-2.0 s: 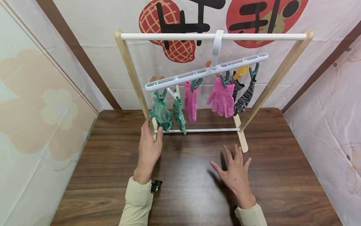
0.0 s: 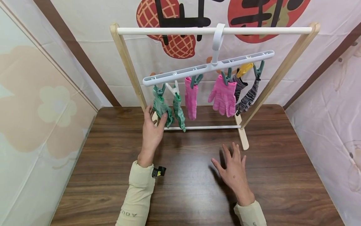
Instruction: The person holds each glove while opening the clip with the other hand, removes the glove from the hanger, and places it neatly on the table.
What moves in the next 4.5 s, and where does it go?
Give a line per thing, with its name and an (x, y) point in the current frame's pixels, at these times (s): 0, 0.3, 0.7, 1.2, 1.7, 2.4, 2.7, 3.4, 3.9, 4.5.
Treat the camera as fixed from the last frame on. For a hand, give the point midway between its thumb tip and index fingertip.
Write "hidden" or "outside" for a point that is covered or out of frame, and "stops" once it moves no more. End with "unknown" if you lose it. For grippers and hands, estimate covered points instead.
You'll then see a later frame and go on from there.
green knit glove: (163, 110) (163, 110) (158, 112) (160, 116) (161, 119) (164, 122) (166, 124) (170, 126) (172, 127) (174, 128)
left hand: (151, 108) (152, 108) (153, 111) (157, 117) (157, 121) (160, 123) (162, 125) (166, 125) (168, 127) (171, 129)
right hand: (210, 152) (210, 152) (210, 152) (209, 152) (200, 146) (188, 139) (184, 137) (176, 129) (175, 125) (175, 121)

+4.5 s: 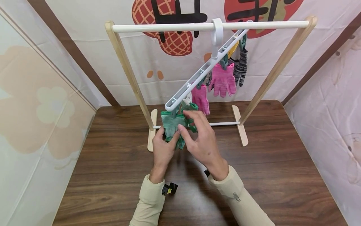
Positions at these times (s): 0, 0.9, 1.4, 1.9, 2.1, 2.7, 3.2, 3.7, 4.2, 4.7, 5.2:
green knit glove: (173, 126) (172, 128) (173, 129) (174, 130) (174, 130) (163, 137) (159, 139) (157, 140) (154, 140) (149, 141) (144, 141)
left hand: (170, 127) (173, 129) (173, 130) (173, 130) (171, 130) (159, 136) (155, 137) (152, 138) (149, 139) (145, 139) (139, 140)
right hand: (174, 118) (171, 112) (171, 110) (171, 109) (172, 109) (171, 110) (171, 109) (171, 108) (171, 113) (178, 117) (186, 121)

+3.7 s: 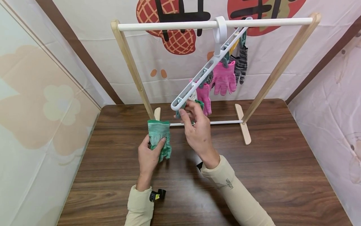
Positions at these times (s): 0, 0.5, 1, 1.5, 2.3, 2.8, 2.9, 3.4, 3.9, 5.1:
green knit glove: (160, 137) (157, 138) (152, 138) (147, 138) (144, 140) (139, 142) (137, 143) (135, 144) (133, 144) (131, 144)
left hand: (155, 135) (152, 136) (148, 137) (143, 137) (139, 138) (134, 140) (133, 141) (130, 142) (128, 143) (126, 144)
right hand: (173, 106) (173, 111) (180, 115) (188, 118) (213, 117) (232, 120) (236, 120) (251, 120) (252, 120) (244, 114)

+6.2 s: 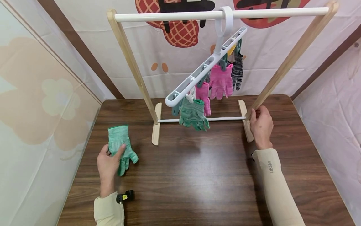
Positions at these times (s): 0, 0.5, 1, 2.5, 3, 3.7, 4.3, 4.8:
green knit glove: (121, 147) (113, 152) (114, 154) (104, 156) (102, 155) (99, 154) (97, 144) (97, 144)
left hand: (114, 145) (107, 148) (103, 150) (86, 152) (85, 154) (82, 155) (83, 152) (104, 134)

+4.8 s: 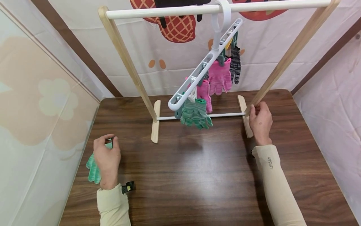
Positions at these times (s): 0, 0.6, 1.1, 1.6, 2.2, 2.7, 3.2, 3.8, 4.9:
green knit glove: (195, 113) (195, 113) (195, 113) (195, 113) (195, 113) (195, 113) (195, 113) (195, 113) (203, 114)
left hand: (107, 137) (127, 130) (144, 127) (158, 124) (171, 117) (177, 113) (184, 114) (187, 111) (187, 117)

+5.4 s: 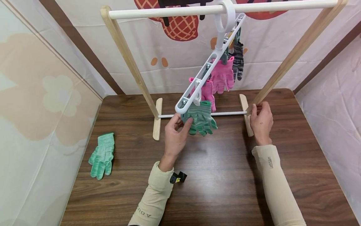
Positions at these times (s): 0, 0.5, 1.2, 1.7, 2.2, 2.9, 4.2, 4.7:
green knit glove: (201, 118) (198, 121) (196, 125) (194, 128) (192, 130) (191, 127) (185, 130) (171, 133)
left hand: (184, 117) (182, 118) (182, 119) (181, 120) (183, 121) (183, 121) (175, 126) (163, 130)
right hand: (248, 105) (247, 107) (215, 107) (201, 107) (193, 105) (186, 101) stops

